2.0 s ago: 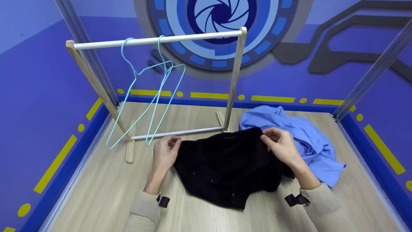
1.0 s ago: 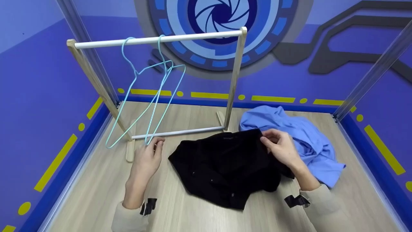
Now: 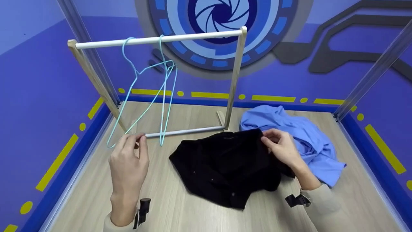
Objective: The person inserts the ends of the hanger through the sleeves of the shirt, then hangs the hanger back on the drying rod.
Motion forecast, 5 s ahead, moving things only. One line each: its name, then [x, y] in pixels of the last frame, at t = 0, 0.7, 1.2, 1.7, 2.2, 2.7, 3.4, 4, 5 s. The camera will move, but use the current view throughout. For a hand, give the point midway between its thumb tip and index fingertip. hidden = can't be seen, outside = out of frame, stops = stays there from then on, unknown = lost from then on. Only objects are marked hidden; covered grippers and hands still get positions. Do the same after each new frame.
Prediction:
turquoise wire hanger: [138, 87] [139, 87] [141, 87] [139, 87] [142, 88] [141, 87] [135, 84] [137, 86] [144, 98]
left hand: [147, 139] [129, 121] [128, 121] [132, 123] [131, 123] [130, 122] [125, 122] [124, 128] [128, 133]

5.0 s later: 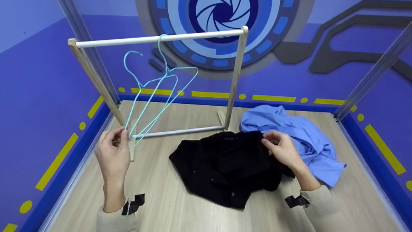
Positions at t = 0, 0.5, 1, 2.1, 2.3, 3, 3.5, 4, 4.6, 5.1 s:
turquoise wire hanger: [145, 97] [143, 100] [148, 107] [159, 118] [160, 121] [165, 125] [168, 130] [168, 132] [168, 133] [172, 136]
left hand: [129, 133] [126, 134] [127, 138] [132, 144] [134, 145] [136, 150] [139, 155] [140, 157] [140, 159] [144, 160]

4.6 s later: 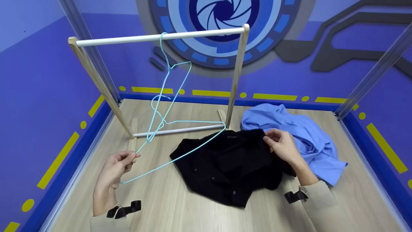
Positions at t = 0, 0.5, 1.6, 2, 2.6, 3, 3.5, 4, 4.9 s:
turquoise wire hanger: [169, 132] [173, 135] [185, 139] [190, 139] [199, 140] [207, 141] [214, 141] [223, 140] [234, 140]
left hand: [141, 158] [145, 159] [157, 159] [161, 159] [170, 158] [177, 158] [185, 157] [193, 156] [204, 156]
right hand: [265, 138] [265, 138] [263, 137] [262, 138] [260, 138] [259, 138] [257, 139] [254, 140] [250, 141]

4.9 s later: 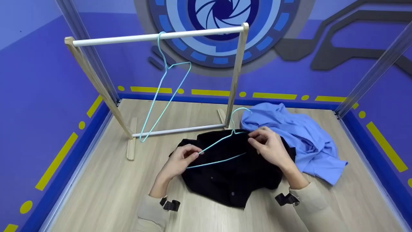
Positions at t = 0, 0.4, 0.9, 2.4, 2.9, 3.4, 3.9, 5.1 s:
turquoise wire hanger: [233, 140] [236, 139] [240, 139] [243, 141] [243, 140] [245, 137] [247, 137] [250, 136]
left hand: [203, 156] [206, 156] [209, 156] [210, 155] [207, 150] [193, 146] [201, 159] [196, 152]
right hand: [250, 140] [249, 141] [248, 141] [248, 138] [249, 137] [252, 135] [254, 134] [258, 135]

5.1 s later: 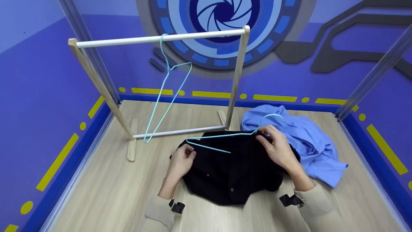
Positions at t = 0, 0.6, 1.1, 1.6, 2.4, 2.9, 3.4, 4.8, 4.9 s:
left hand: [197, 154] [193, 147] [191, 144] [188, 143] [186, 139] [189, 140] [199, 145] [205, 148] [206, 148]

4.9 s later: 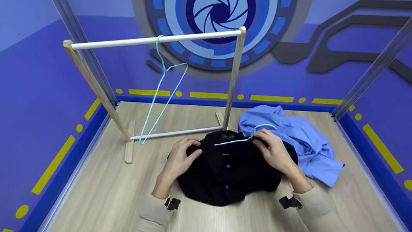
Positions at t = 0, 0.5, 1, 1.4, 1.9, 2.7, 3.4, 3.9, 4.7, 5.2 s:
black button-up shirt: [230, 166] [231, 167] [231, 167] [231, 168] [229, 168] [229, 168] [227, 168] [225, 165] [221, 163] [217, 160]
turquoise wire hanger: [248, 141] [246, 142] [243, 141] [242, 140] [231, 138] [231, 141] [223, 138] [212, 131] [196, 128] [185, 126]
left hand: [204, 149] [209, 149] [213, 149] [211, 149] [202, 147] [201, 155] [194, 154] [186, 152] [174, 152] [168, 153]
right hand: [254, 141] [251, 142] [248, 141] [248, 140] [254, 141] [256, 144] [255, 140] [263, 141] [264, 147] [265, 147]

